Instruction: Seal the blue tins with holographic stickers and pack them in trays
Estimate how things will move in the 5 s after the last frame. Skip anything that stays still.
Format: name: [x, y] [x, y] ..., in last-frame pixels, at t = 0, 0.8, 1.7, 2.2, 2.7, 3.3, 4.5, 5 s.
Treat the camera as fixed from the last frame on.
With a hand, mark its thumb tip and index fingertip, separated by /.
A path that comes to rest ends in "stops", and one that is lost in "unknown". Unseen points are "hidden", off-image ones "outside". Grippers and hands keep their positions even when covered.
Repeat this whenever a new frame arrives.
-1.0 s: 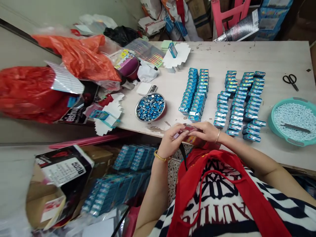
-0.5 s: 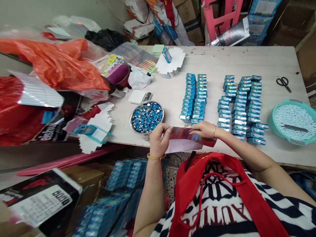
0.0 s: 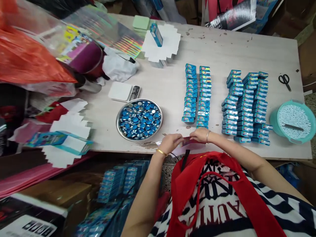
holographic sticker sheet: [185, 140] [175, 132] [172, 132] [172, 133] [171, 134] [171, 134] [180, 133] [176, 130]
white backing paper: [182, 149] [190, 144] stops
holographic sticker strip: hidden hidden hidden [189, 122] [203, 111] [206, 104] [203, 103] hidden
left hand: [182, 139]/[181, 142] [185, 119]/[187, 118] [189, 129]/[189, 128] [185, 120]/[185, 114] [199, 110]/[197, 112] [201, 104]/[201, 104] [182, 121]/[180, 120] [180, 124]/[181, 123]
right hand: [191, 138]/[192, 138] [187, 118]/[190, 122] [188, 117]/[191, 121] [187, 119]/[189, 121] [209, 107]/[206, 113] [210, 102]/[213, 97] [207, 111]/[205, 109] [185, 120]/[187, 124]

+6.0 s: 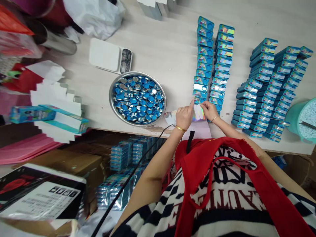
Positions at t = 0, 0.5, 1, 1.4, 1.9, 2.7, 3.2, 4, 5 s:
holographic sticker strip: hidden [192, 112] [219, 101] [221, 96] [219, 95] [219, 96] [219, 96] hidden hidden
holographic sticker strip: hidden [185, 92] hidden hidden hidden [221, 103] [218, 103] hidden hidden
left hand: [193, 109]/[194, 101] [193, 113]/[179, 97] [216, 98]/[207, 86] [215, 94]/[212, 82] [219, 93]/[207, 82] [215, 101]/[214, 103] [216, 101]/[210, 98] [186, 111]/[185, 109] [191, 117]/[194, 112]
right hand: [201, 104]/[202, 108] [207, 100]/[204, 98] [224, 99]/[223, 105] [225, 96]/[225, 100] [224, 103]/[220, 97] [228, 102]/[227, 108] [224, 103]/[222, 103] [209, 105]/[209, 100] [196, 106]/[198, 111]

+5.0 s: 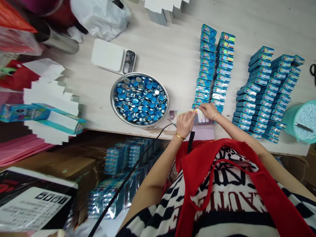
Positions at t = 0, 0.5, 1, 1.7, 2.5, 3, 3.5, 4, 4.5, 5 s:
holographic sticker strip: hidden hidden hidden [205, 112] [219, 110] [217, 110] [221, 109] [221, 109] hidden hidden
holographic sticker strip: hidden hidden hidden [187, 90] [211, 91] [205, 90] [212, 103] [218, 116] stops
left hand: [193, 118]/[196, 113] [197, 125]/[198, 124] [193, 113]/[195, 103] [202, 110]/[186, 95] [214, 108]/[209, 95] [217, 107]/[205, 94] [222, 109]/[217, 108] [214, 114]/[212, 115] stops
right hand: [198, 107]/[200, 112] [200, 106]/[200, 110] [200, 107]/[201, 111] [221, 106]/[208, 106] [225, 109]/[223, 114] [223, 112]/[221, 108] [235, 108]/[225, 107] [224, 115]/[223, 117] [222, 115]/[224, 110] [221, 118]/[218, 119]

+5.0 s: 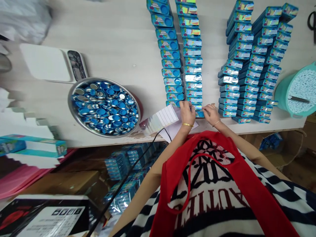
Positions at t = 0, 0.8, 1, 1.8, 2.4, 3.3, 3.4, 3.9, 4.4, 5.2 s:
bunch of blue tins: [195, 93] [195, 93] [195, 93] [195, 93] [195, 93] [195, 93] [195, 93] [195, 93] [195, 93] [201, 94]
holographic sticker strip: hidden hidden hidden [165, 126] [201, 114] [202, 114] [202, 114] [200, 114] hidden hidden
left hand: [192, 107]/[191, 107] [162, 116]/[164, 117] [157, 116]/[159, 113] [158, 129]/[157, 131] [197, 115]/[195, 116] [195, 114]/[196, 115] [196, 114]/[196, 115] [196, 114]/[190, 110] [202, 119]/[198, 106] [202, 112]/[205, 99]
right hand: [203, 109]/[202, 110] [164, 113]/[164, 108] [160, 111]/[164, 114] [162, 103]/[164, 99] [204, 114]/[207, 119] [206, 114]/[206, 116] [205, 113]/[206, 116] [205, 116]/[206, 108] [207, 101]/[211, 91] [192, 85]/[191, 72]

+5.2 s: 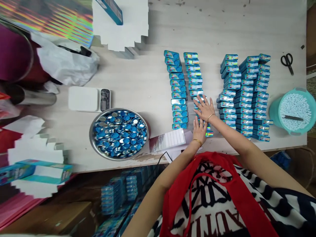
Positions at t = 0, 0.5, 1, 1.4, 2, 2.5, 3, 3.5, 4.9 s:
holographic sticker sheet: [168, 140] [168, 140] [168, 140] [168, 140] [173, 138] [167, 146] [210, 114] [225, 96] [230, 91]
white backing paper: [180, 150] [180, 150] [180, 150] [180, 150] [180, 150] [184, 151] [226, 133] [229, 124] [229, 124]
bunch of blue tins: [202, 117] [213, 119] stops
bunch of blue tins: [193, 71] [193, 71] [190, 70] [214, 75] [217, 72] stops
left hand: [204, 132]/[206, 120] [208, 120]/[212, 110] [199, 93]/[201, 83] [215, 92]/[220, 82] [169, 137]/[167, 129] [169, 137]/[172, 134] [198, 106]/[201, 103] [222, 105]/[223, 104] [182, 73]/[168, 61]
right hand: [195, 110]/[193, 100] [205, 93]/[208, 81] [182, 64]/[183, 56] [207, 63]/[209, 56] [182, 122]/[181, 115] [176, 131]/[176, 133] [206, 100]/[210, 106] [228, 88]/[230, 93] [193, 70]/[197, 82]

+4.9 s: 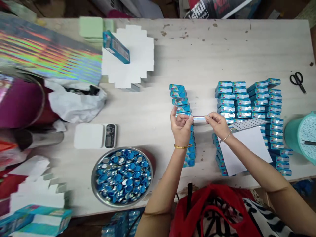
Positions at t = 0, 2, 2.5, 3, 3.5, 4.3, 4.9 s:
holographic sticker strip: [199, 117] [173, 86] [173, 86] [173, 86] [173, 86] hidden hidden
left hand: [191, 116]/[175, 104] [166, 89]/[163, 89] [169, 92]/[168, 94] [170, 95]/[170, 97] [173, 97]/[159, 93] [225, 127]/[226, 124] [230, 130]/[231, 130]

